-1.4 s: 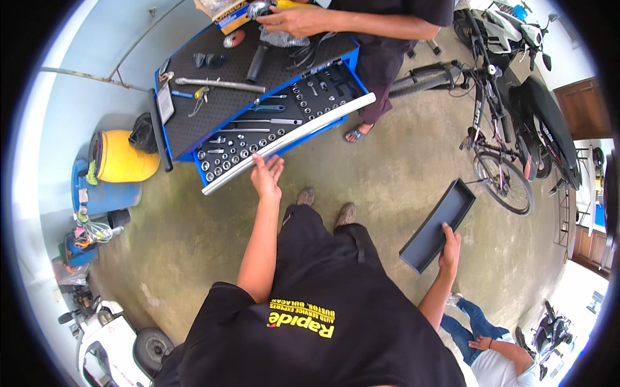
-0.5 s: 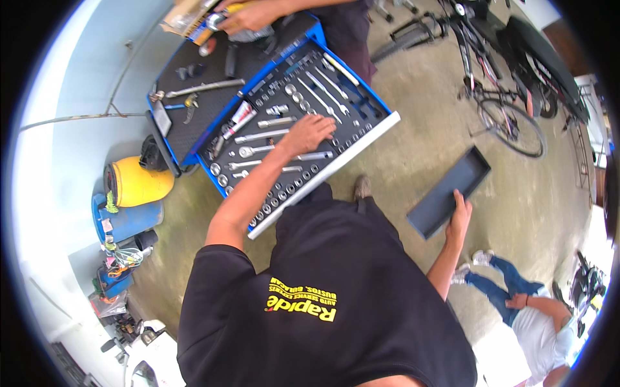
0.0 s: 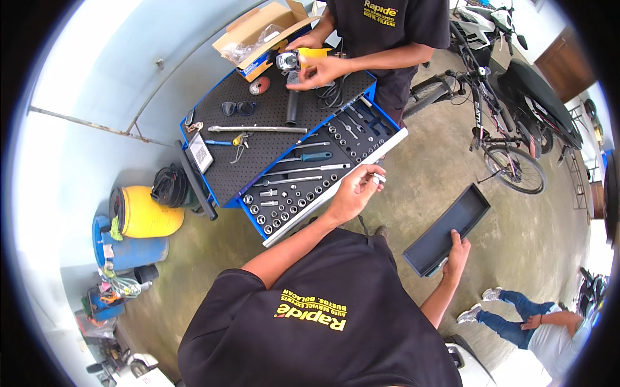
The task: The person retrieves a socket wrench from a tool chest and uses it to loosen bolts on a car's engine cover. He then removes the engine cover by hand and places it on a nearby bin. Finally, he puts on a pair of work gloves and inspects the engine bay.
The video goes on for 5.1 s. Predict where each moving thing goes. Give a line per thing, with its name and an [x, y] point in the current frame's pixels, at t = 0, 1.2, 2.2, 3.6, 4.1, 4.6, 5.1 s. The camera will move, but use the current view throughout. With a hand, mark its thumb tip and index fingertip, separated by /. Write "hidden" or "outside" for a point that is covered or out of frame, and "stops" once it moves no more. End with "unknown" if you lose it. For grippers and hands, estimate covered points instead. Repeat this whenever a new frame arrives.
black rectangular plastic tray: [447, 229] outside outside outside stops
blue tool chest drawer of sockets: [315, 166] hidden hidden outside outside hidden hidden
small chrome socket: [379, 178] outside outside outside outside outside outside
left hand: [378, 181]/[382, 172] outside outside outside outside outside outside
right hand: [454, 230]/[449, 231] outside outside outside outside outside outside

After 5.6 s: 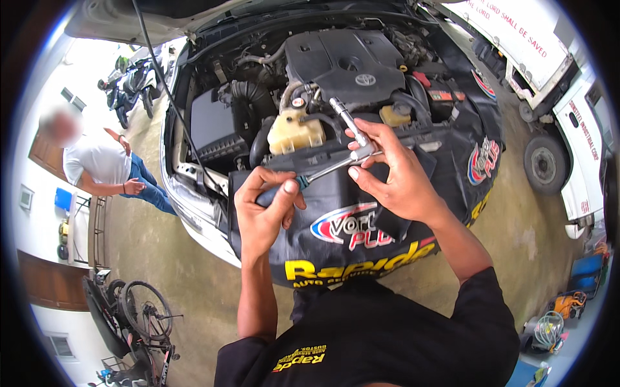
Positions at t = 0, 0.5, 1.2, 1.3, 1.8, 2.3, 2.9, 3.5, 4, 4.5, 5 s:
blue-handled ratchet wrench with extension: [320, 174] [306, 125] [368, 111] [355, 130] [402, 213] [390, 242] [414, 197] [300, 41] [292, 47] [287, 52] [285, 52]
small chrome socket: [335, 103] [322, 67] [323, 75] [319, 89] [317, 160] [333, 193] [344, 188] hidden hidden hidden hidden
left hand: [296, 184]/[292, 182] [291, 135]/[284, 133] [309, 97]/[308, 86] [319, 92]/[326, 82] [316, 159]/[307, 175] [330, 183]/[313, 205] [343, 176]/[328, 199] [251, 24]/[277, 17] [252, 29]/[261, 30] [256, 54]/[262, 57] [257, 56]/[263, 58]
right hand: [354, 171]/[358, 127] [333, 120]/[337, 84] [336, 87]/[334, 84] [334, 106]/[335, 101] [357, 166]/[357, 166] [350, 196]/[349, 185] [353, 175]/[360, 185] [320, 45]/[325, 46] [308, 39]/[313, 39] [302, 51]/[305, 44] [304, 44]/[304, 41]

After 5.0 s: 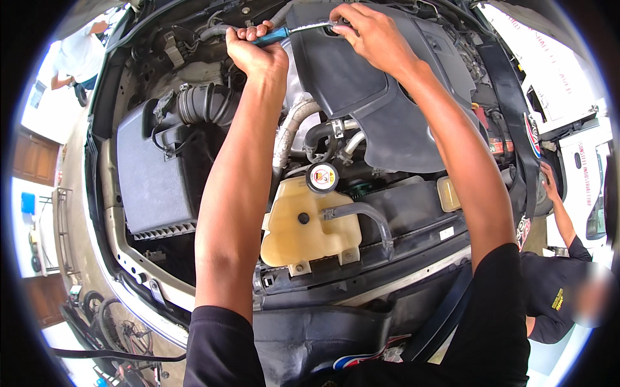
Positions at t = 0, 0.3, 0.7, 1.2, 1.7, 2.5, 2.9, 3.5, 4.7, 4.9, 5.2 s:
blue-handled ratchet wrench with extension: [291, 31] [292, 37] outside [275, 9] [269, 23] [404, 16] [453, 26] [433, 24] hidden hidden [470, 115]
left hand: [230, 32]/[241, 39] [227, 41]/[243, 40] outside [252, 6]/[247, 25] [194, 50]/[190, 54] [202, 91]/[191, 83] [200, 89]/[189, 80] [428, 21]/outside [320, 26]/[318, 22] [320, 22]/[312, 18] [301, 15]/[294, 10]
right hand: [340, 25]/[340, 18] [342, 30]/[342, 23] [317, 9]/[322, 9] [330, 22]/[341, 20] [288, 25]/[305, 28] outside [446, 13]/[442, 27] [428, 22]/[432, 31] [437, 24]/[434, 25] [490, 28]/[481, 35] [505, 167]/[505, 168]

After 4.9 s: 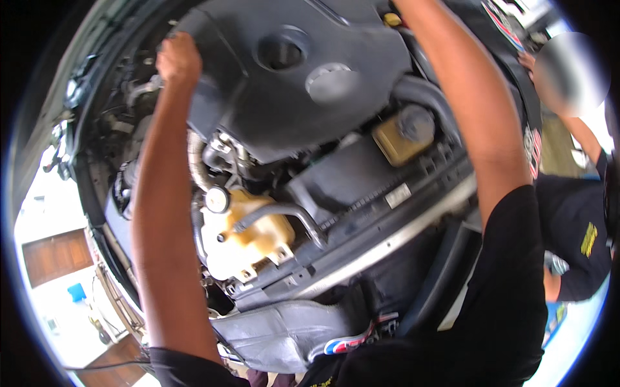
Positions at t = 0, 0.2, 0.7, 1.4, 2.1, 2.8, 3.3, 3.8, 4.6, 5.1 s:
blue-handled ratchet wrench with extension: hidden [306, 52] [504, 256] hidden hidden hidden hidden hidden hidden hidden
left hand: [186, 42]/[180, 42] [173, 44]/[169, 43] [176, 44]/[173, 41] [191, 45]/[183, 47] [186, 43]/[175, 53] [183, 47]/[174, 57] [180, 52]/[174, 58] [182, 53]/[174, 60] [186, 49]/[182, 52] [183, 51]/[180, 56]
right hand: outside [431, 85]/[439, 84] [496, 264]/[493, 273] outside outside outside outside outside outside outside

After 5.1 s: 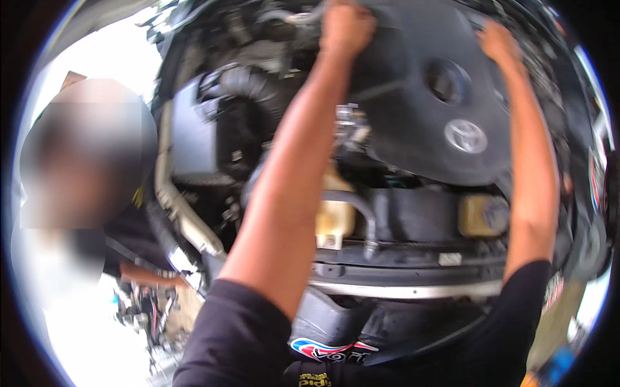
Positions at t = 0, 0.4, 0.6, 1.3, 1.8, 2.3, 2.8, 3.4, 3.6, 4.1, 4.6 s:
right hand: [471, 32]/[480, 28] [480, 32]/[490, 38] [477, 34]/[488, 41] [476, 35]/[482, 36] [481, 35]/[484, 37] [474, 34]/[478, 34] [477, 34]/[474, 26] [482, 27]/[482, 31] [487, 23]/[488, 31] [491, 27]/[494, 28] [492, 27]/[495, 28]

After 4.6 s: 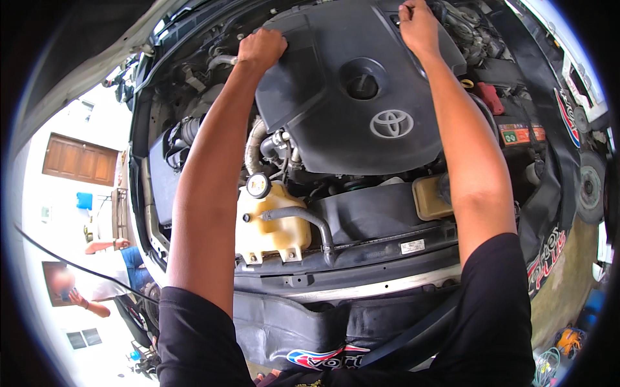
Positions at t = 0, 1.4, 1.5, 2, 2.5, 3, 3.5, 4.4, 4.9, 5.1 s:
black rectangular plastic tray: [415, 334] [415, 334] [415, 334] [429, 341] [331, 355] [263, 333] stops
left hand: [279, 42]/[269, 44] [311, 194]/[313, 167] [313, 289]/[312, 265] [403, 349]/[408, 338] [302, 371]/[298, 365] [243, 357]/[235, 348] [249, 96]/[255, 119] [267, 83]/[265, 106] [295, 113]/[273, 145] [303, 114]/[304, 134]
right hand: [403, 6]/[407, 5] [416, 150]/[423, 146] [449, 263]/[458, 255] [451, 340]/[465, 329] [350, 357]/[364, 337] [347, 296]/[354, 284] [441, 80]/[453, 92] [431, 69]/[440, 85] [442, 85]/[448, 93] [443, 86]/[447, 99]

